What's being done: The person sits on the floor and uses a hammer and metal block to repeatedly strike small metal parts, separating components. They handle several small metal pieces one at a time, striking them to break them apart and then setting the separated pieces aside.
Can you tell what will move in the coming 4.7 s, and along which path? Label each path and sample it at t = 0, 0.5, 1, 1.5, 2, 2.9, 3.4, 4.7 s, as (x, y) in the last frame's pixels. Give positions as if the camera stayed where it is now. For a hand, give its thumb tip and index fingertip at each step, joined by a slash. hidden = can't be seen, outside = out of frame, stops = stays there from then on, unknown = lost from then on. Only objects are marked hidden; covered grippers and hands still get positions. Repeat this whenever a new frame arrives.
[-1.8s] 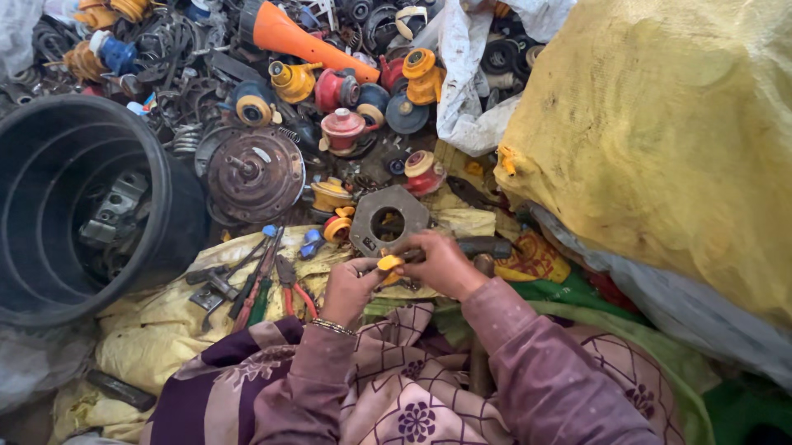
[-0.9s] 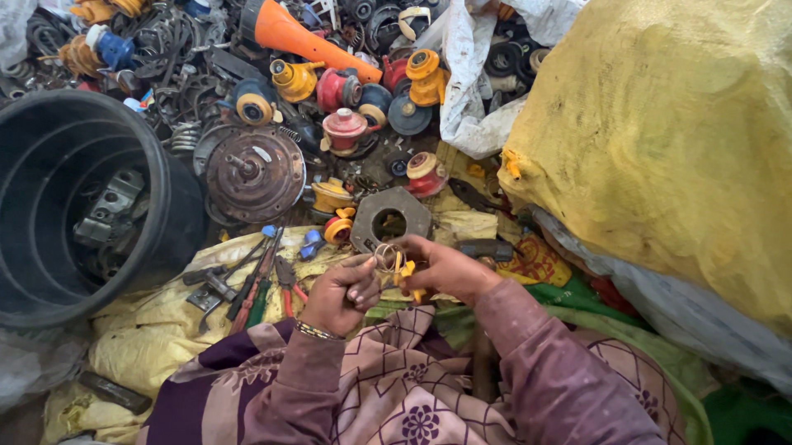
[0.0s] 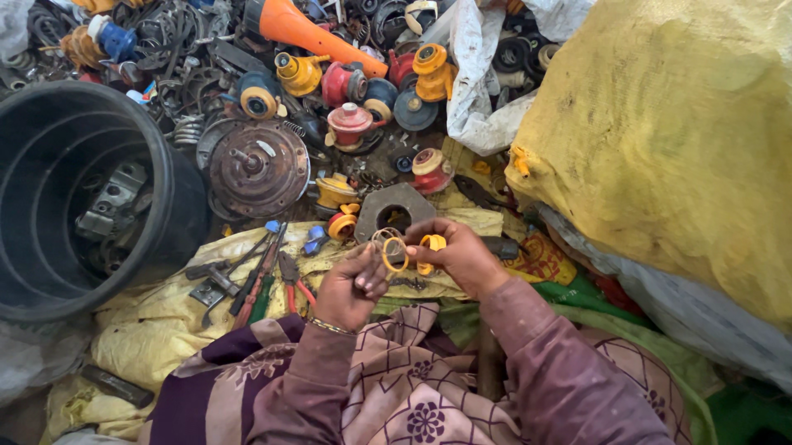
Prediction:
broken yellow plastic collar: (423, 252) (417, 249) (413, 257) (406, 251) (416, 240) (478, 194) (472, 199) (388, 231)
thin wire coil spring: (386, 242) (395, 239) (388, 238) (377, 227) hidden hidden hidden hidden
left hand: (367, 250)/(375, 249) (377, 247)/(384, 248) (372, 243)/(382, 241) (365, 241)/(377, 239) (340, 225)/(338, 221) (420, 271)/(421, 271) (179, 254)/(181, 259) (295, 235)/(308, 227)
right hand: (411, 253)/(408, 236) (424, 253)/(416, 233) (419, 257)/(407, 237) (424, 251)/(404, 238) (414, 247)/(398, 226) (477, 194)/(472, 171) (473, 195)/(465, 176) (391, 189)/(372, 219)

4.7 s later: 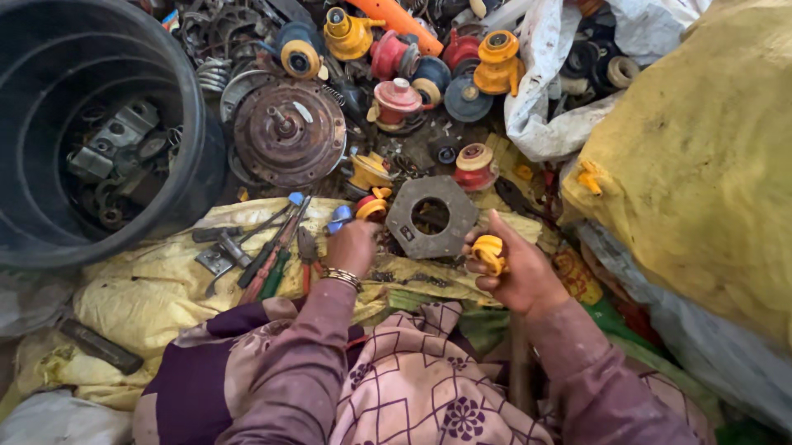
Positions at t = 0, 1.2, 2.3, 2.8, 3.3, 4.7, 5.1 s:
broken yellow plastic collar: (488, 253) (570, 224) (480, 290) (424, 285) (520, 6) hidden hidden
left hand: (371, 233)/(381, 226) (513, 290)/(503, 289) (341, 305)/(335, 295) (260, 232)/(267, 236) (240, 221)/(251, 228) (174, 195)/(235, 195) (155, 191)/(188, 191)
right hand: (496, 214)/(473, 239) (598, 189)/(564, 199) (481, 248)/(458, 276) (435, 243)/(405, 268) (498, 90)/(461, 112) (344, 199)/(335, 211) (238, 272)/(235, 268)

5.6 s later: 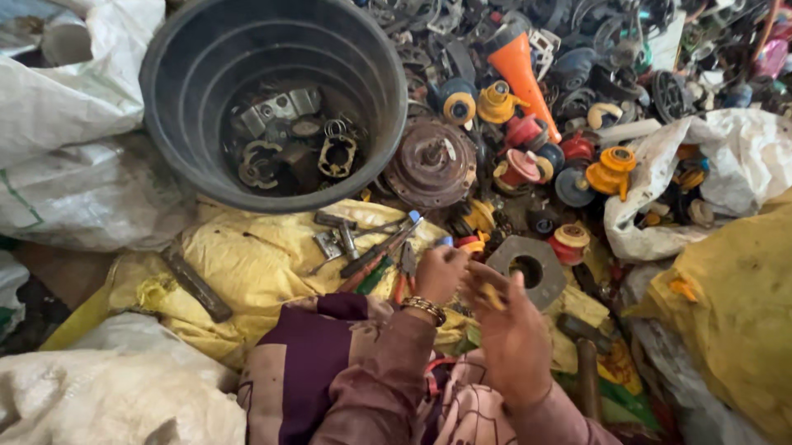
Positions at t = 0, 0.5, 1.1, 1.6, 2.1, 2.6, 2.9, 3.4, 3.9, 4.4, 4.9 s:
left hand: (467, 247)/(464, 259) (450, 222)/(453, 227) (459, 223)/(461, 231) (442, 209)/(462, 225) (435, 198)/(458, 210) (442, 214)/(448, 206) (443, 204)/(455, 199) (440, 203)/(453, 198) (439, 203)/(450, 198) (446, 205)/(459, 202) (446, 203)/(458, 201)
right hand: (498, 311)/(486, 298) (484, 248)/(480, 240) (520, 248)/(509, 240) (554, 243)/(553, 225) (520, 242)/(517, 243) (525, 240)/(510, 230) (529, 236)/(520, 224) (504, 225)/(501, 221) (529, 216)/(516, 208) (485, 217)/(506, 231) (488, 215)/(515, 232)

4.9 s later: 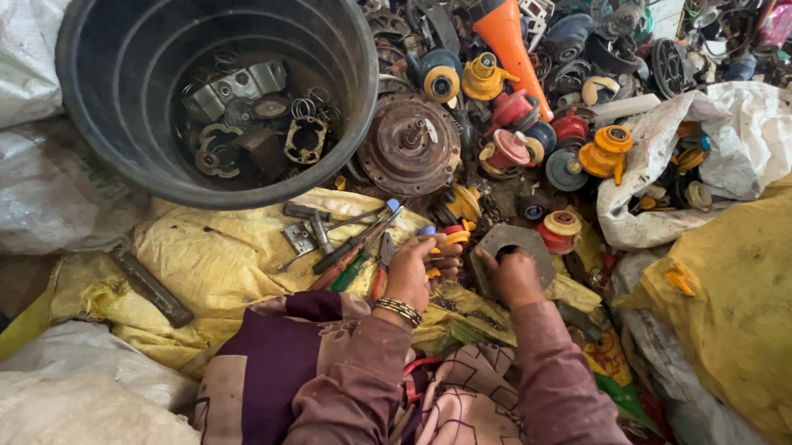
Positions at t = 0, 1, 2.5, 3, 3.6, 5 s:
left hand: (427, 240)/(440, 237) (428, 236)/(443, 233) (434, 238)/(446, 231) (436, 235)/(451, 228) (442, 235)/(459, 227) (438, 222)/(465, 227)
right hand: (473, 247)/(502, 261) (522, 226)/(515, 245) (496, 265)/(503, 259) (507, 247)/(500, 246) (452, 275)/(450, 254) (468, 255)/(464, 244)

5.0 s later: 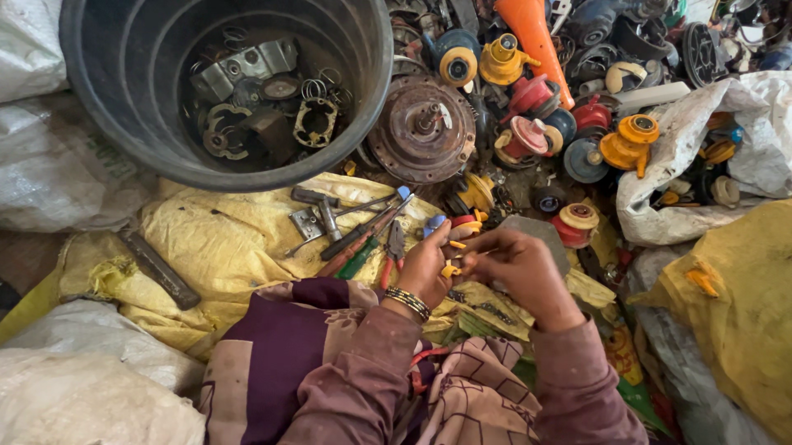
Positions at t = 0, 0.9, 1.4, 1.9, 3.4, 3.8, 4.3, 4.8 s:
handful of small yellow plastic fragments: (450, 267) (433, 261) (443, 327) hidden hidden hidden hidden hidden
small yellow and red gas regulator: (467, 225) (467, 225) (467, 225) (467, 225) (461, 257) (472, 254) (506, 297) (516, 310)
left hand: (446, 220)/(475, 227) (434, 246)/(440, 236) (449, 292)/(454, 288) outside (498, 294)/(502, 269) (510, 284)/(500, 276) (539, 320)/(513, 309) (549, 350)/(537, 311)
right hand: (475, 257)/(473, 245) outside (605, 354)/(607, 347) (646, 396)/(634, 389) (601, 370)/(596, 357) (586, 376)/(586, 362) (598, 372)/(606, 364) (568, 372)/(590, 370)

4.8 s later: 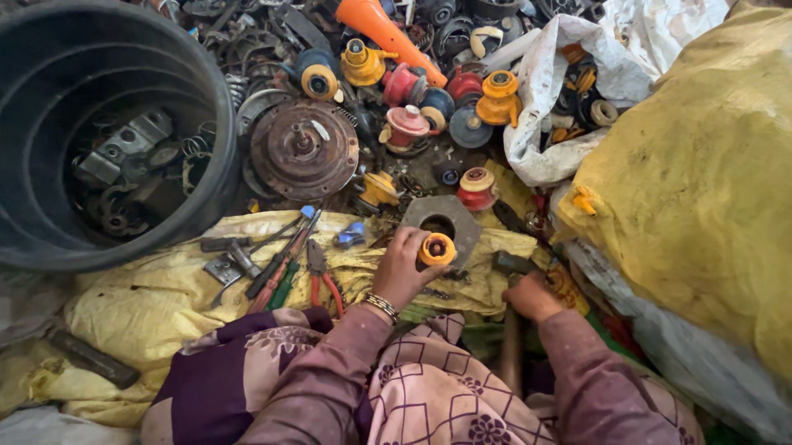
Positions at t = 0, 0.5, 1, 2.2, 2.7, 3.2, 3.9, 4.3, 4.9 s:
small yellow and red gas regulator: (436, 250) (428, 237) (427, 234) (423, 234) (435, 257) (454, 295) stops
wooden-handled hammer: (512, 315) (507, 283) (508, 214) (459, 238) (459, 234) (504, 214) (513, 257) (528, 252) (529, 252)
small metal valve piece: hidden hidden hidden hidden hidden (417, 241) (416, 235) (389, 232) (391, 235)
left hand: (446, 269)/(426, 235) (437, 250)/(413, 222) (437, 247)/(415, 219) (408, 238)/(407, 236) (409, 238)/(400, 236) (421, 239)/(403, 237) (428, 236)/(424, 230) (405, 236)/(402, 235) (389, 223)/(387, 228)
right hand: (490, 289)/(514, 281) (503, 260)/(499, 259) (496, 268)/(521, 205) (468, 284)/(476, 230) (466, 282)/(471, 224) (493, 253)/(521, 198) (521, 241)/(514, 236) (530, 238)/(524, 234) (530, 239)/(524, 234)

